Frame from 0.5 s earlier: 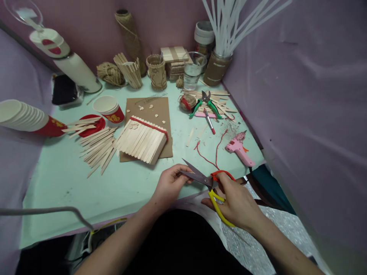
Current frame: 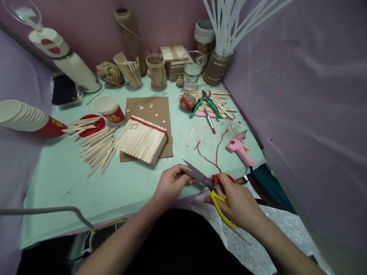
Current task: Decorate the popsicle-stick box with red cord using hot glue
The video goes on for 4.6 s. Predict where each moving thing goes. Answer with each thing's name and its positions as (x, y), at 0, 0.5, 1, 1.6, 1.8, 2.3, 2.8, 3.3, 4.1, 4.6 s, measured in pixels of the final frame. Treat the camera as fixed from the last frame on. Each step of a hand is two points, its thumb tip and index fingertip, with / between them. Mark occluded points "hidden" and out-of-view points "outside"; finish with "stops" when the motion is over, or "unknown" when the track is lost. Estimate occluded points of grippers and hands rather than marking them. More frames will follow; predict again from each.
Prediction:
scissors with red and yellow handles: (210, 183) (210, 184) (210, 184) (210, 184) (211, 184) (221, 167) (218, 167) (206, 176) (204, 178) (204, 178)
small wooden decoration piece: (192, 177) (192, 177) (193, 178) (193, 178) (193, 178) (198, 174) (199, 176) (190, 168) stops
left hand: (193, 174)/(192, 173) (190, 177)/(193, 176) (192, 177)/(193, 175) (192, 178)/(193, 176) (197, 175)/(195, 176) (202, 173)/(199, 177) (203, 174)/(199, 181) (191, 165)/(188, 166) stops
right hand: (211, 193)/(216, 187) (209, 195)/(217, 188) (210, 194)/(218, 190) (209, 195)/(218, 190) (210, 196)/(220, 191) (198, 176)/(213, 168) (199, 175)/(209, 168) (199, 189)/(209, 175) (198, 190)/(208, 179) (198, 189)/(209, 180)

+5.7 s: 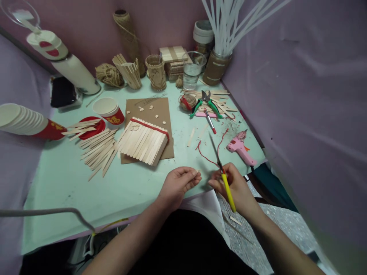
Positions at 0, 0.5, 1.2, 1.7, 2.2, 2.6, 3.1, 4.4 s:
scissors with red and yellow handles: hidden (222, 168) (224, 170) (220, 171) (208, 178) (207, 178) (207, 180) (212, 184)
left hand: (200, 170)/(197, 174) (203, 173)/(203, 178) (204, 174)/(203, 179) (204, 174)/(202, 178) (195, 166)/(193, 168) (195, 166)/(192, 168) (196, 168)/(193, 169) (197, 174)/(196, 175)

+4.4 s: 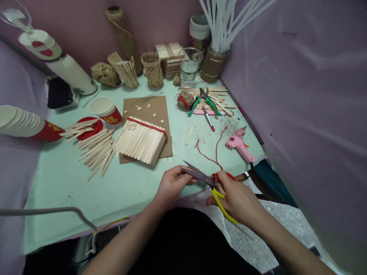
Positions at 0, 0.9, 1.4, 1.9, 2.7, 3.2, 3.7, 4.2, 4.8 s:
scissors with red and yellow handles: (211, 182) (220, 166) (215, 166) (204, 176) (204, 177) (204, 179) (205, 177) (205, 179) (208, 181)
small wooden decoration piece: (193, 176) (199, 175) (195, 172) (188, 171) (188, 171) (188, 172) stops
left hand: (196, 172)/(194, 173) (201, 172)/(201, 177) (197, 170)/(196, 173) (189, 166)/(187, 167) (189, 166)/(187, 167) (190, 167)/(188, 168) (190, 167)/(188, 169) (191, 168)/(189, 169) (193, 172)/(190, 173)
right hand: (209, 194)/(216, 184) (199, 174)/(212, 166) (201, 181)/(213, 171) (197, 191)/(208, 176) (197, 189)/(208, 178) (201, 187)/(209, 180) (203, 192)/(209, 178) (203, 191)/(209, 181) (206, 189)/(213, 184)

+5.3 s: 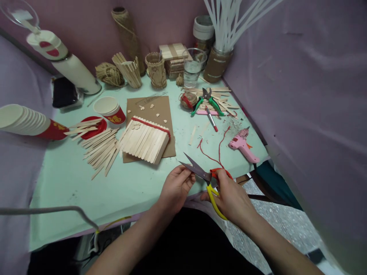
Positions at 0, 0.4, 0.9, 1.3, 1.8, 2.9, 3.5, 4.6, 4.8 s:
scissors with red and yellow handles: (208, 177) (205, 177) (205, 177) (206, 179) (223, 162) (209, 171) (194, 145) (184, 142) (184, 142)
pink hot glue gun: (243, 147) (243, 147) (243, 147) (243, 147) (243, 147) (243, 147) (243, 147) (252, 139) (257, 150)
small wooden decoration piece: (192, 171) (191, 171) (191, 172) (192, 173) (197, 172) (190, 180) (174, 174) (175, 168) (174, 167)
left hand: (194, 167)/(192, 168) (193, 166)/(191, 167) (193, 167)/(190, 168) (195, 168)/(193, 170) (199, 170)/(198, 174) (190, 179)/(190, 182) (174, 174)/(171, 172) (175, 167)/(173, 167) (174, 166)/(173, 168)
right hand: (205, 188)/(212, 179) (204, 188)/(210, 179) (203, 188)/(210, 181) (205, 189)/(212, 184) (204, 173)/(217, 167) (190, 180)/(200, 167) (202, 157)/(201, 152) (247, 145)/(245, 144) (255, 162)/(237, 157)

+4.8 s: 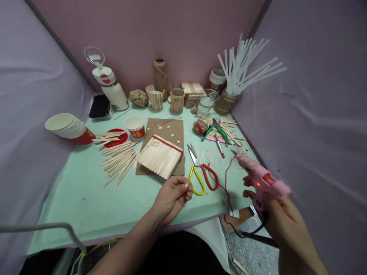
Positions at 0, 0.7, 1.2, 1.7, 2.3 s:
pink hot glue gun: (264, 182) (233, 211) (232, 211) (231, 208) (231, 208)
right hand: (263, 193)/(245, 186) (234, 215)/(215, 199) (236, 223)/(221, 203) (237, 223)/(226, 202) (238, 223)/(227, 201)

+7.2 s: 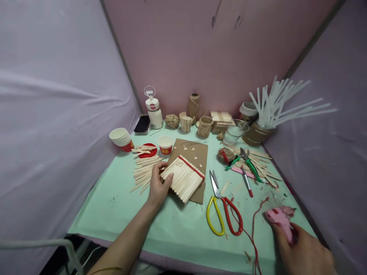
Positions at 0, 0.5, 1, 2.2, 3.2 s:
pink hot glue gun: (282, 223) (271, 227) stops
left hand: (171, 172)/(166, 163) (177, 182)/(160, 164) (174, 178)/(163, 165) (174, 178)/(164, 165) (158, 218)/(161, 226)
right hand: (274, 223)/(282, 227) (203, 182)/(200, 170) (179, 159)/(182, 158) (175, 166)/(178, 161) (217, 221)/(218, 221)

